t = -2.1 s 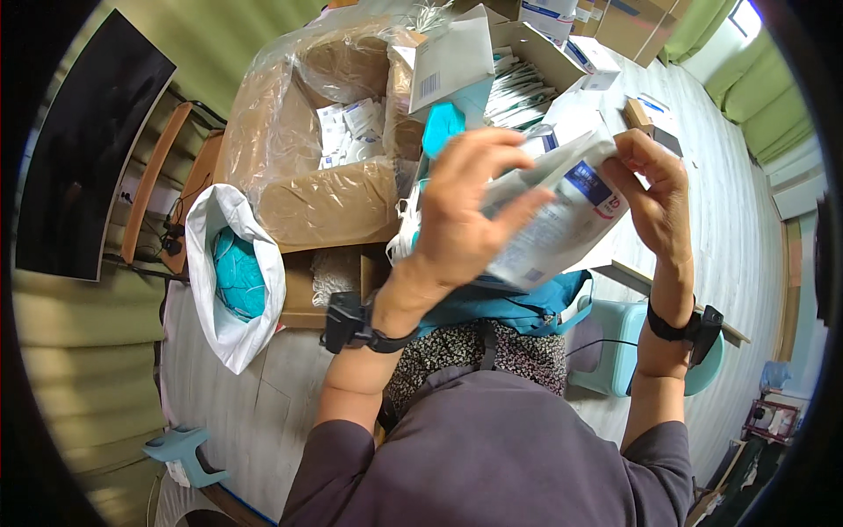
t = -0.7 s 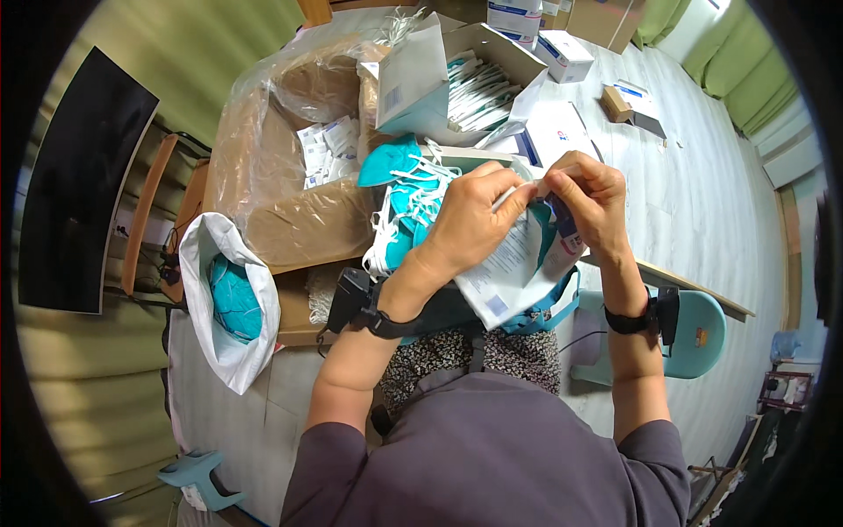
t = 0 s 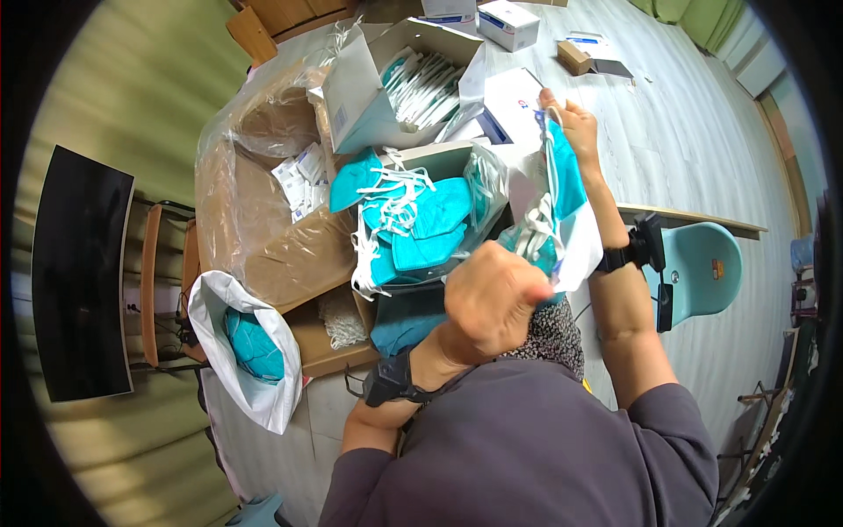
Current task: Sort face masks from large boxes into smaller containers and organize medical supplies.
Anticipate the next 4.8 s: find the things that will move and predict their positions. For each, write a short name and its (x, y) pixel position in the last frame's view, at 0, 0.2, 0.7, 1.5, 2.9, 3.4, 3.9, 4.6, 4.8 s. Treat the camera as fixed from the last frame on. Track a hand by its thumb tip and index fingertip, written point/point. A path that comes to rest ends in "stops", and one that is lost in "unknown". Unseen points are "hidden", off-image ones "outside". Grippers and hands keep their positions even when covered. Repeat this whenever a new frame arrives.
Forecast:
white plastic mask wrapper: (566, 231) (569, 238) (643, 235) (563, 271) (597, 250) (579, 224) (448, 178) (231, 158) (254, 181)
teal face mask: (562, 184) (568, 189) (637, 219) (487, 338) (361, 174) (440, 208) (418, 189) stops
left hand: (549, 277)/(539, 282) (519, 234)/(506, 244) (545, 287)/(538, 244) (535, 287)/(513, 252) (346, 178)/(332, 174) (410, 212)/(417, 204) (491, 320)/(408, 170) (260, 165)/(263, 165) (310, 169)/(309, 165)
right hand: (538, 88)/(538, 109) (560, 80)/(550, 93) (619, 93)/(589, 113) (549, 170)/(559, 174) (633, 154)/(634, 168) (584, 117)/(575, 129) (487, 119)/(484, 112) (508, 146)/(510, 144) (508, 163)/(526, 163)

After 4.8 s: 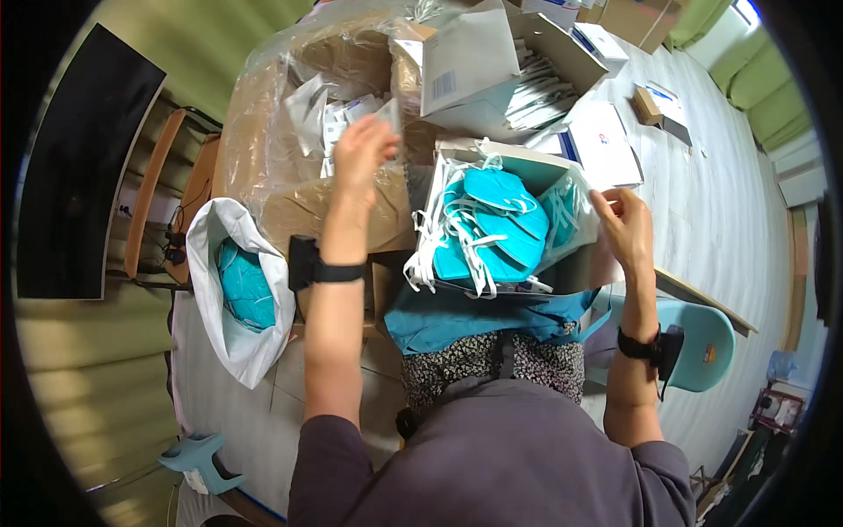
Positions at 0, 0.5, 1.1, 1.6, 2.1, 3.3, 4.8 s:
white plastic mask wrapper: (566, 213) (579, 205) (597, 280) (577, 289) (583, 264) (593, 246) (664, 202)
teal face mask: hidden hidden hidden hidden hidden (616, 301) (510, 195)
left hand: (386, 125)/(383, 119) (567, 235)/(563, 216) (609, 255)/(599, 189) (598, 265)/(601, 247) (600, 256)/(595, 250) (618, 293)/(603, 283) (450, 119)/(464, 129)
right hand: (592, 197)/(604, 203) (610, 202)/(603, 199) (650, 233)/(667, 228) (629, 244)/(641, 223) (603, 204)/(610, 221) (594, 187)/(599, 203) (674, 237)/(683, 227)

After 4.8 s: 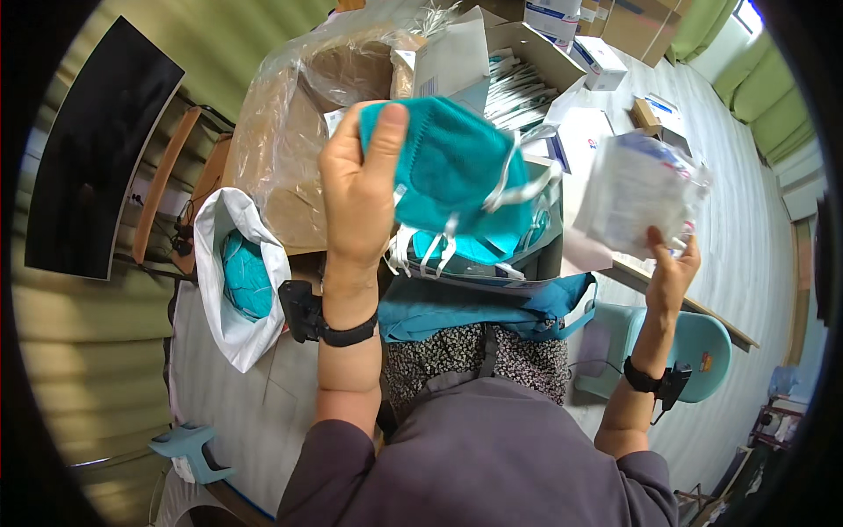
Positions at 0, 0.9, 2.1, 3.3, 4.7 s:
white plastic mask wrapper: (641, 195) (424, 147) hidden hidden hidden
teal face mask: (454, 169) (476, 204) (476, 204) (476, 204) hidden
white plastic mask wrapper: hidden hidden (529, 206) (537, 284) (525, 264)
left hand: (398, 105)/(416, 116) (433, 169)/(436, 155) (531, 199)/(521, 194) (543, 234)/(534, 237) (505, 246)/(504, 224)
right hand: (652, 228)/(661, 218) (502, 224)/(517, 167) (608, 223)/(601, 218) (545, 206)/(554, 213) (539, 280)/(545, 270)

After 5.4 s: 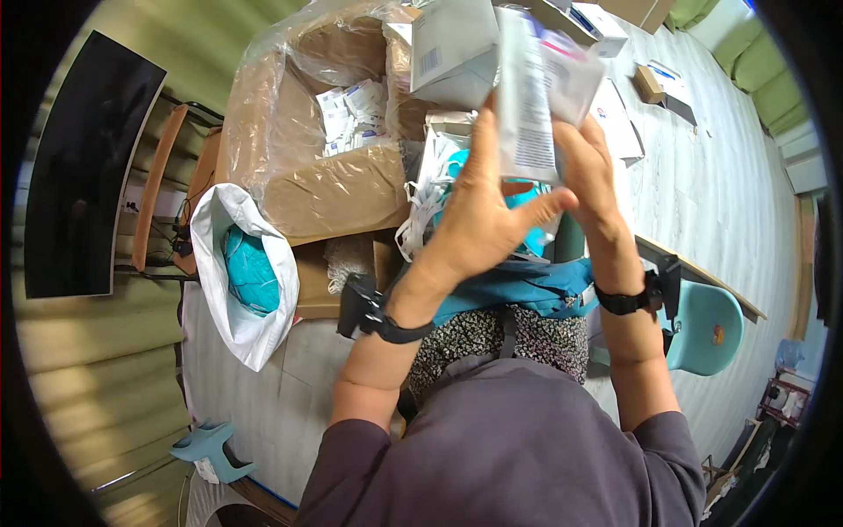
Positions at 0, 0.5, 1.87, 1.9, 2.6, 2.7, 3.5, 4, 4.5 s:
white plastic mask wrapper: (543, 92) (409, 85) hidden hidden hidden hidden hidden hidden hidden
white plastic mask wrapper: hidden hidden hidden hidden (509, 136) (552, 134) (529, 205) (562, 186) (541, 213)
left hand: (580, 203)/(502, 95) (413, 119)/(410, 96) (451, 188)/(457, 171) (450, 183)/(456, 170) (449, 162)/(465, 112) (477, 178)/(515, 135) (503, 263)/(546, 242) (515, 214)/(529, 178) (542, 184)/(535, 159)
right hand: (549, 119)/(528, 94) (531, 108)/(508, 88) (465, 262)/(470, 232) (465, 262)/(469, 233) (492, 206)/(483, 211) (545, 163)/(509, 164) (615, 169)/(586, 173) (608, 169)/(610, 144) (584, 172)/(587, 140)

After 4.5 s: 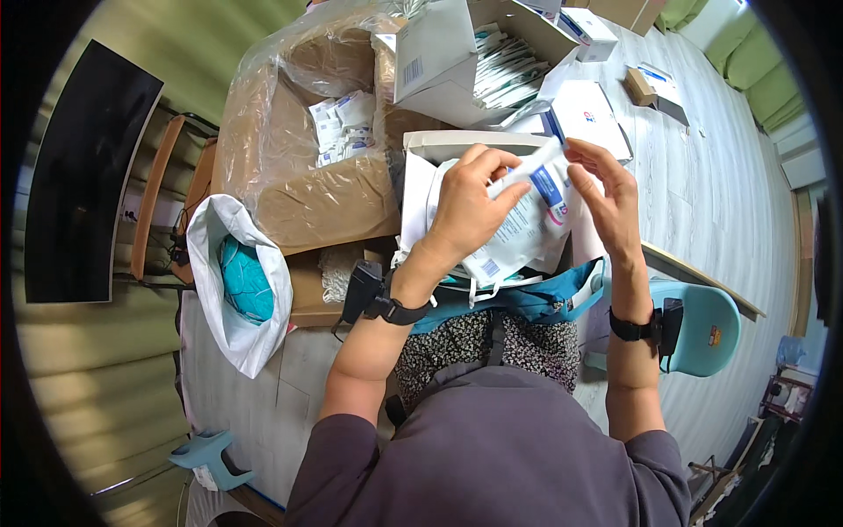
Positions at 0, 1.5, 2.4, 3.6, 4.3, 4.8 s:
white plastic mask wrapper: (524, 217) (527, 219) (505, 266) (515, 315) (508, 295) (508, 290)
teal face mask: hidden (550, 235) (453, 225) (441, 246) (394, 251) (446, 276)
white plastic mask wrapper: (454, 198) hidden (523, 220) (472, 220) (528, 235) (537, 231)
teal face mask: hidden hidden hidden (492, 239) (509, 226) (497, 220)
left hand: (524, 189)/(517, 164) (510, 207)/(501, 204) (517, 183)/(507, 175) (445, 159)/(438, 184) (483, 232)/(492, 219) (468, 211)/(481, 196)
right hand: (566, 175)/(570, 143) (536, 170)/(554, 168) (525, 167)/(532, 175) (525, 306)/(514, 214) (533, 241)/(535, 212) (529, 232)/(539, 211)

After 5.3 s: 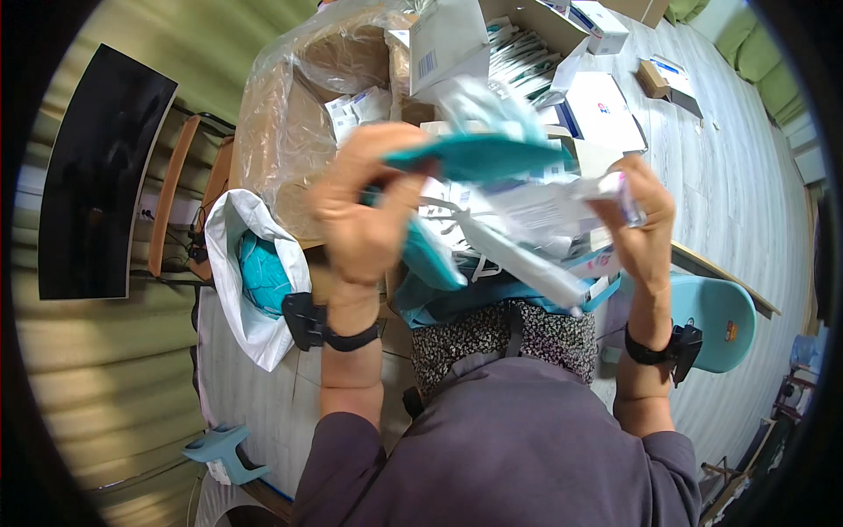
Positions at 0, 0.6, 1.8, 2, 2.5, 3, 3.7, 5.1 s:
white plastic mask wrapper: (540, 257) (725, 300) (561, 285) (584, 274) (688, 280) (579, 364) (625, 388) (593, 316)
teal face mask: (424, 250) (451, 202) (447, 186) (447, 186) (447, 186) (447, 186) hidden hidden
white plastic mask wrapper: (560, 208) (674, 253) (603, 253) (613, 242) (664, 269) (549, 327) (627, 340) (620, 272)
teal face mask: (477, 155) (465, 209) (460, 180) (460, 180) (460, 180) (460, 180) hidden hidden
white plastic mask wrapper: (527, 171) (533, 175) (544, 206) (542, 180) (634, 212) (573, 203) (616, 270) (658, 203)
teal face mask: hidden hidden hidden hidden (667, 214) (610, 199) (462, 155) (460, 171)
packaged teal face mask: hidden (547, 210) (547, 210) (547, 210) (547, 210) (547, 210) (547, 210) (551, 167)
left hand: (423, 166)/(424, 144) (516, 159)/(507, 151) (584, 193)/(579, 185) (606, 200)/(602, 194) (608, 180)/(596, 173) (538, 127)/(538, 134) (454, 118)/(448, 109) (625, 204)/(633, 189)
right hand: (589, 197)/(594, 187) (730, 195)/(680, 220) (599, 195)/(606, 204) (614, 193)/(621, 211) (699, 206)/(694, 214) (542, 270)/(558, 226) (628, 299)/(614, 273) (642, 204)/(641, 205)

